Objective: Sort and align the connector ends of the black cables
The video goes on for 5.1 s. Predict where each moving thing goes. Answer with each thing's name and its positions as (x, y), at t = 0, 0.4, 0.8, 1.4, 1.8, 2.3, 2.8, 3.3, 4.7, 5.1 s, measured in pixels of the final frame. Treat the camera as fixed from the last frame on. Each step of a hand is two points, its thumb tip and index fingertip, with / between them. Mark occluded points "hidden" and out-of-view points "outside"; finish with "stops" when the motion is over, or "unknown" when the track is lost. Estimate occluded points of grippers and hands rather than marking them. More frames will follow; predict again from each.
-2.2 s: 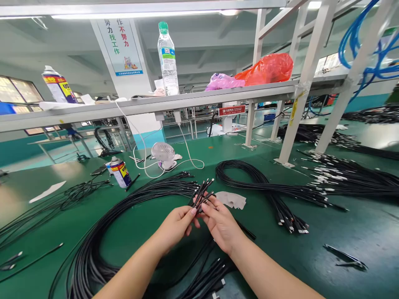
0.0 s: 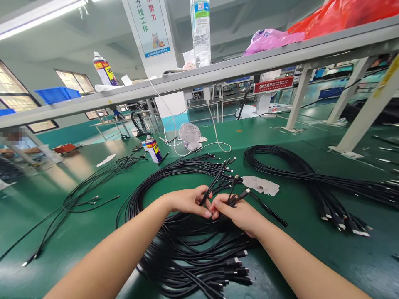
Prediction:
bunch of black USB cables: (215, 202) (214, 203) (208, 208) (217, 209) (218, 210) (218, 214) (223, 207) (219, 210) (224, 198) (217, 200)
left hand: (214, 216)/(210, 201) (205, 228)/(208, 208) (198, 200)/(191, 186) (202, 211)/(205, 195) (203, 210)/(200, 205) (215, 232)/(211, 233) (227, 209)/(227, 223) (222, 216)/(219, 232) (239, 205)/(233, 212) (229, 201)/(230, 210)
right hand: (211, 200)/(212, 211) (215, 193)/(214, 207) (212, 199)/(213, 208) (209, 216)/(206, 224) (214, 196)/(203, 200) (220, 193)/(207, 198) (219, 189)/(203, 194) (222, 188)/(203, 192) (237, 174)/(225, 177) (218, 198)/(218, 200)

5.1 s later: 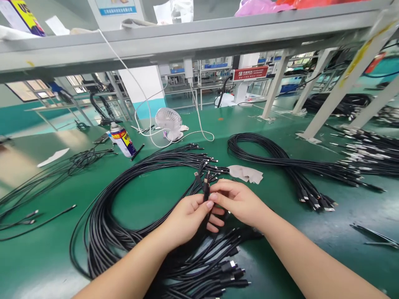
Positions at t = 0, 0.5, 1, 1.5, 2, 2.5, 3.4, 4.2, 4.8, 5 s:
bunch of black USB cables: (206, 199) (205, 204) (208, 202) (212, 205) (204, 204) (200, 206) (199, 200) stops
thin black pen-like tool: (262, 203) (262, 203) (262, 203) (262, 203) hidden hidden (242, 193) stops
left hand: (221, 200)/(220, 206) (219, 205)/(218, 218) (220, 210)/(219, 222) (231, 217)/(217, 230) (219, 194)/(218, 201) (217, 198)/(215, 199) (217, 198)/(214, 200) stops
right hand: (208, 197)/(207, 198) (209, 192)/(219, 197) (210, 187)/(209, 169) (212, 186)/(202, 185) (231, 171)/(226, 173) (239, 173)/(237, 175) (216, 191)/(210, 192) stops

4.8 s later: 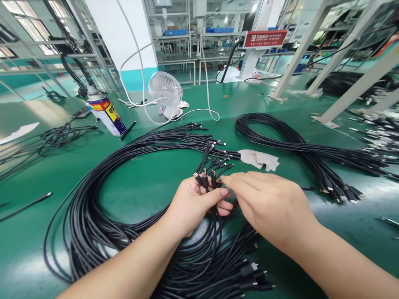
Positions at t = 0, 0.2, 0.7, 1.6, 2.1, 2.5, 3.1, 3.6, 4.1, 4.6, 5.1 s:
thin black pen-like tool: (267, 184) (267, 184) (270, 182) (251, 183) (251, 183) (247, 178) (255, 211) (249, 184) (256, 175) (251, 180) hidden
left hand: (238, 189)/(226, 190) (238, 190)/(225, 190) (237, 189)/(227, 189) (246, 197)/(235, 203) (243, 197)/(233, 202) (242, 196)/(231, 199) (240, 193)/(228, 193) (246, 201)/(232, 204) (241, 195)/(222, 190) (241, 191)/(230, 194) (233, 188)/(234, 194)
right hand: (236, 184)/(224, 182) (237, 184)/(224, 182) (238, 183)/(224, 180) (230, 183)/(227, 193) (233, 182)/(226, 188) (233, 175)/(232, 181) (247, 216)/(253, 231) (227, 182)/(234, 195) (234, 170)/(232, 170) (230, 175)/(235, 187) (243, 186)/(234, 192)

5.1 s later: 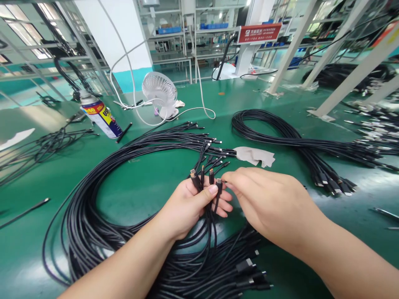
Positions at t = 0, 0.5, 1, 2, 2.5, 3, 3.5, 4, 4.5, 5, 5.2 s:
thin black pen-like tool: hidden hidden hidden hidden hidden (254, 177) (244, 177) (245, 179) (242, 176) hidden hidden
left hand: (225, 186)/(227, 192) (227, 187)/(225, 193) (230, 188)/(227, 191) (228, 187)/(229, 191) (227, 186)/(227, 187) (224, 183)/(224, 183) (223, 179)/(220, 186) (234, 195)/(232, 202) (229, 188)/(233, 195) (225, 185)/(231, 189) (224, 183)/(229, 189)
right hand: (236, 184)/(228, 190) (235, 184)/(222, 181) (239, 185)/(223, 179) (239, 187)/(222, 180) (241, 184)/(224, 177) (234, 174)/(238, 185) (227, 173)/(229, 185) (221, 178)/(224, 185) (218, 178)/(233, 189) (235, 180)/(225, 181) (235, 180)/(223, 179)

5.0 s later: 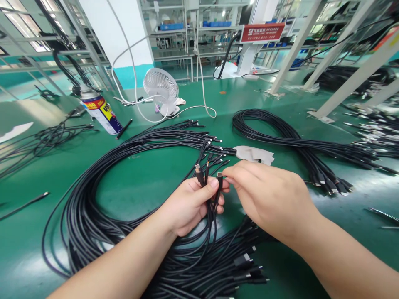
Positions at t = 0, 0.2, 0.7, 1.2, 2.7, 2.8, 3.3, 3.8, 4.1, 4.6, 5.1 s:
thin black pen-like tool: hidden hidden hidden hidden (246, 189) (244, 189) (252, 185) (258, 179) (257, 173) (260, 185) (262, 184)
left hand: (225, 181)/(230, 186) (225, 180)/(228, 186) (225, 181)/(226, 186) (225, 181)/(225, 187) (226, 183)/(231, 189) (226, 182)/(231, 188) (226, 181)/(229, 188) (228, 184)/(230, 191) (230, 187)/(223, 188) (233, 191)/(215, 187) (235, 192)/(215, 188)
right hand: (235, 177)/(225, 178) (235, 177)/(223, 176) (233, 178)/(223, 179) (236, 178)/(224, 177) (231, 189)/(241, 203) (230, 189)/(242, 203) (234, 187)/(242, 199) (237, 178)/(233, 187) (236, 169)/(233, 174) (233, 183)/(222, 182) (231, 184)/(223, 184)

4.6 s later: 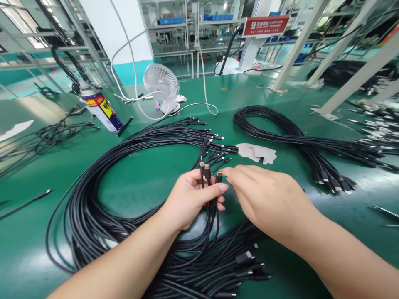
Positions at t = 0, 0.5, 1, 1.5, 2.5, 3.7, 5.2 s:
thin black pen-like tool: (263, 183) (265, 182) (266, 183) (267, 181) (244, 178) (249, 171) (243, 163)
left hand: (236, 189)/(217, 185) (237, 190)/(217, 186) (238, 192)/(219, 186) (238, 193)/(220, 185) (240, 197)/(219, 189) (227, 177)/(223, 180) (231, 181)/(233, 184)
right hand: (235, 181)/(223, 180) (233, 182)/(224, 182) (235, 182)/(225, 182) (240, 184)/(222, 174) (230, 176)/(224, 181) (230, 167)/(239, 181) (235, 166)/(228, 167)

